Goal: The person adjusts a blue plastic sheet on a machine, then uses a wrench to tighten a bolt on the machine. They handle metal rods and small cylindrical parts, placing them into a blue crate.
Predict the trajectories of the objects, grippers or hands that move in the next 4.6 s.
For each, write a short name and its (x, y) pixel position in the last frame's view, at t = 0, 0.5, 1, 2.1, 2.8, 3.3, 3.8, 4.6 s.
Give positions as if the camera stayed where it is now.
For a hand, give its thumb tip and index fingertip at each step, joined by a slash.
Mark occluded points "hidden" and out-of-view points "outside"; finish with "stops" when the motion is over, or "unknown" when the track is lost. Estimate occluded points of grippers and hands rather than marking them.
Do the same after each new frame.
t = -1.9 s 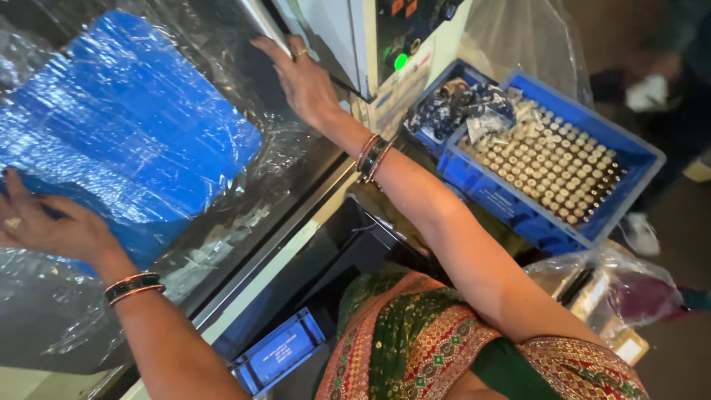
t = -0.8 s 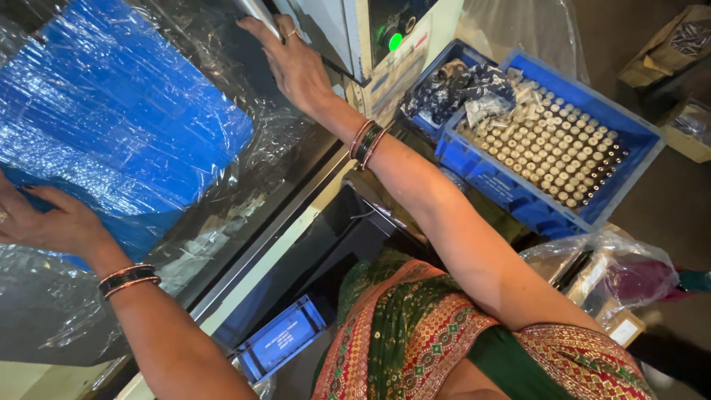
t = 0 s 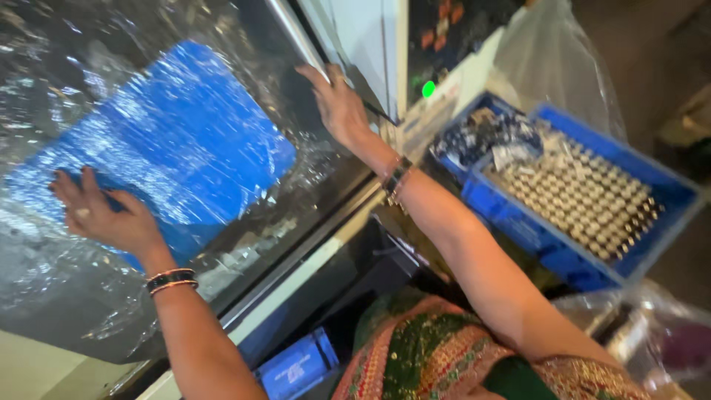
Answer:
left hand: (107, 192)/(86, 166) (116, 183)/(97, 161) (108, 182)/(87, 160) (103, 184)/(82, 161) (99, 192)/(81, 169) (101, 199)/(81, 175) (114, 217)/(100, 196) (181, 219)/(130, 212)
right hand: (317, 91)/(301, 67) (327, 89)/(308, 65) (325, 90)/(309, 65) (327, 90)/(309, 64) (325, 95)/(309, 70) (324, 99)/(310, 76) (340, 116)/(328, 92) (369, 132)/(372, 103)

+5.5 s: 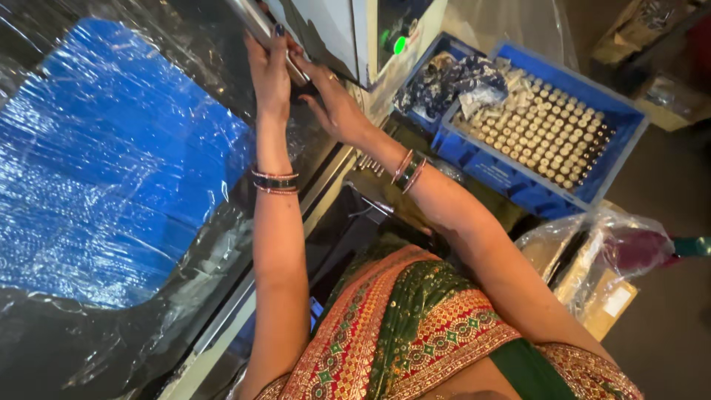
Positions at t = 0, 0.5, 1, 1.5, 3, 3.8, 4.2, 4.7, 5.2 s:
sliding machine door with blue window: (111, 167) (111, 170) (101, 238) (67, 329) (101, 295) stops
shiny metal rod: hidden hidden hidden hidden (361, 95) (453, 124) stops
shiny metal rod: hidden hidden hidden hidden hidden (436, 93) (256, 124) (199, 121) (193, 121)
left hand: (281, 29)/(264, 6) (273, 35)/(262, 20) (193, 145)/(185, 137) (65, 267)/(14, 296) (345, 146)/(344, 139) (434, 144)/(432, 132) (265, 126)/(263, 125) (194, 114)/(187, 117) (190, 112)/(181, 115)
right hand: (306, 100)/(300, 57) (297, 103)/(288, 60) (346, 136)/(328, 117) (445, 2)/(446, 1) (460, 165)/(450, 152) (434, 116)/(429, 92) outside outside outside

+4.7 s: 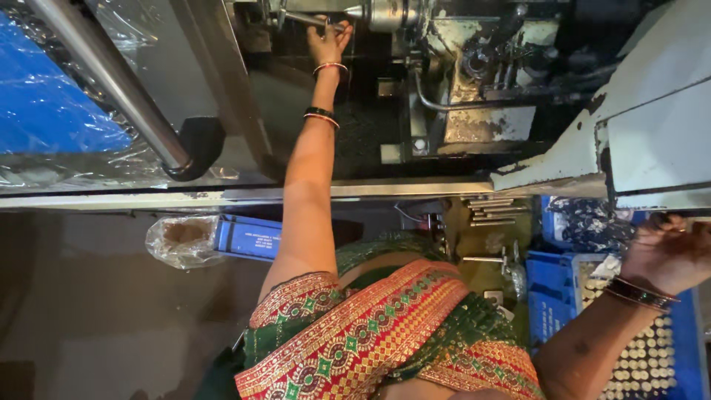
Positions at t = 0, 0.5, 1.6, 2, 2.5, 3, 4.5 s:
sliding machine door with blue window: (44, 100) (44, 100) (44, 100) (44, 100) (44, 100) (44, 100) (331, 23)
shiny metal rod: (483, 260) (483, 260) (483, 260) (483, 260) (483, 260) (483, 260) (480, 246)
shiny metal rod: (313, 20) (309, 14) (315, 10) (319, 10) (311, 1) (311, 1) hidden
left hand: outside outside outside outside outside (89, 82)/(47, 65) (565, 109)/(568, 57)
right hand: (710, 234)/(693, 230) outside/(697, 229) (710, 225)/(692, 225) outside/(691, 225) (697, 225)/(683, 218) (654, 185)/(663, 183) (478, 233)/(478, 230)

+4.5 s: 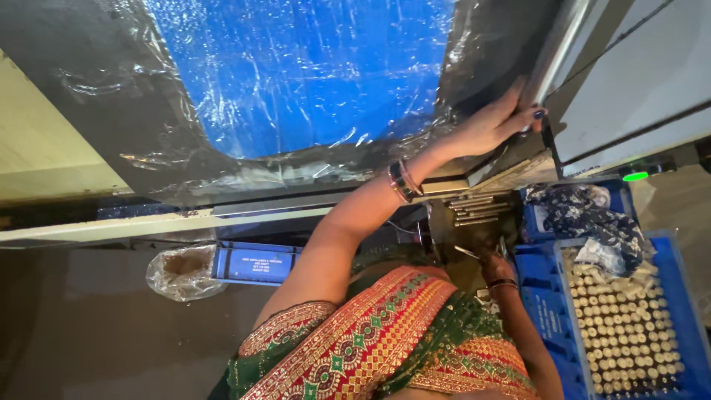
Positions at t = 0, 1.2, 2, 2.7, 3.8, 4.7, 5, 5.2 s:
sliding machine door with blue window: (306, 61) (379, 114) stops
shiny metal rod: (470, 254) (577, 290) (486, 304) (553, 261) (521, 254) (506, 265) (524, 279) (476, 287)
large square metal snap gauge: hidden (485, 308) (474, 307) (499, 242) (508, 239) (496, 255) (465, 206) (459, 218)
notched metal snap gauge: hidden (489, 292) (489, 292) (489, 292) (489, 292) (489, 292) (489, 292) (472, 294)
left hand: (531, 118)/(527, 72) (479, 248)/(483, 245) (447, 246)/(457, 240) (487, 243)/(494, 235) (487, 234)/(492, 241) (506, 237)/(486, 246) (463, 182)/(460, 197) (453, 194)/(458, 201)
right hand: (473, 245)/(473, 243) (574, 278)/(574, 274) (464, 293)/(477, 286) (528, 258)/(519, 243) (515, 250)/(513, 245) (481, 266)/(488, 263) (484, 273)/(498, 286) (456, 286)/(465, 287)

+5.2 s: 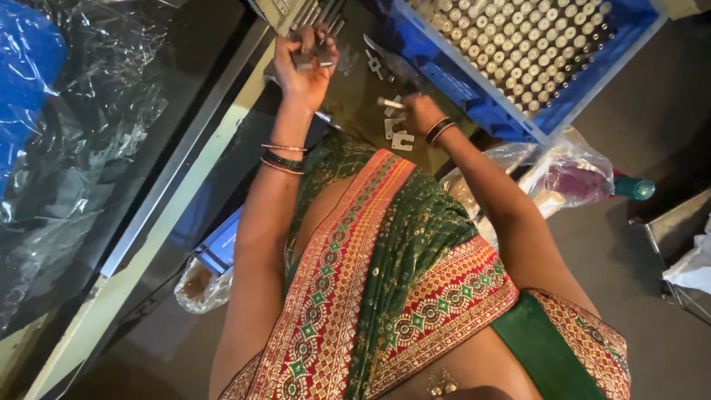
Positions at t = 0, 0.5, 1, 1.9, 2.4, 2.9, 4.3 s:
shiny metal rod: (394, 104) (414, 80) (398, 42) (366, 47) (364, 47) (378, 72) (384, 31)
large square metal snap gauge: (313, 60) (340, 97) (359, 97) (354, 84) (357, 86) hidden hidden
notched metal snap gauge: (396, 113) (400, 66) (370, 62) (359, 61) (361, 56) (377, 54) hidden
notched metal snap gauge: (393, 128) (393, 128) (393, 128) (393, 128) (393, 128) (393, 128) (383, 89)
left hand: (295, 33)/(307, 37) (341, 59)/(351, 52) (362, 57)/(374, 64) (348, 47)/(363, 42) (349, 46)/(364, 42) (367, 43)/(377, 48) (372, 76)/(382, 83)
right hand: (389, 112)/(397, 104) (397, 96)/(407, 84) (387, 66)/(390, 49) (385, 56)/(378, 41) (384, 58)/(376, 41) (374, 78)/(392, 75) (370, 67)/(376, 47)

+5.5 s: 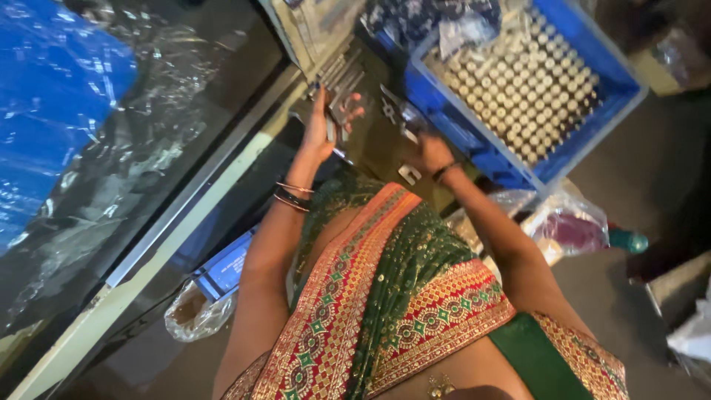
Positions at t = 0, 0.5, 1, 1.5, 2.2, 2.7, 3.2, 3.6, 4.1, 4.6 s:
shiny metal rod: (413, 134) (414, 144) (410, 89) (430, 72) (417, 89) (402, 99) (407, 111) (418, 120) (403, 131) (422, 157)
notched metal snap gauge: (332, 130) (362, 124) hidden hidden (381, 143) (388, 143) hidden hidden hidden hidden
small notched metal snap gauge: (409, 174) (404, 148) (398, 121) (363, 90) (406, 102) (415, 102) (410, 117) (394, 115) (405, 122) (418, 144)
left hand: (323, 86)/(352, 89) (368, 93)/(371, 103) (396, 118)/(396, 126) (365, 100)/(366, 104) (389, 108)/(400, 112) (394, 109)/(408, 112) (393, 106)/(402, 109) (383, 100)/(385, 117) (397, 110)/(400, 127) (413, 130)/(402, 147)
right hand: (400, 154)/(412, 139) (400, 161)/(412, 141) (394, 122)/(402, 97) (437, 88)/(431, 67) (393, 121)/(412, 83) (392, 119)/(409, 103) (400, 133)/(405, 114) (413, 132)/(426, 125) (411, 134)/(405, 137) (408, 155)/(416, 158)

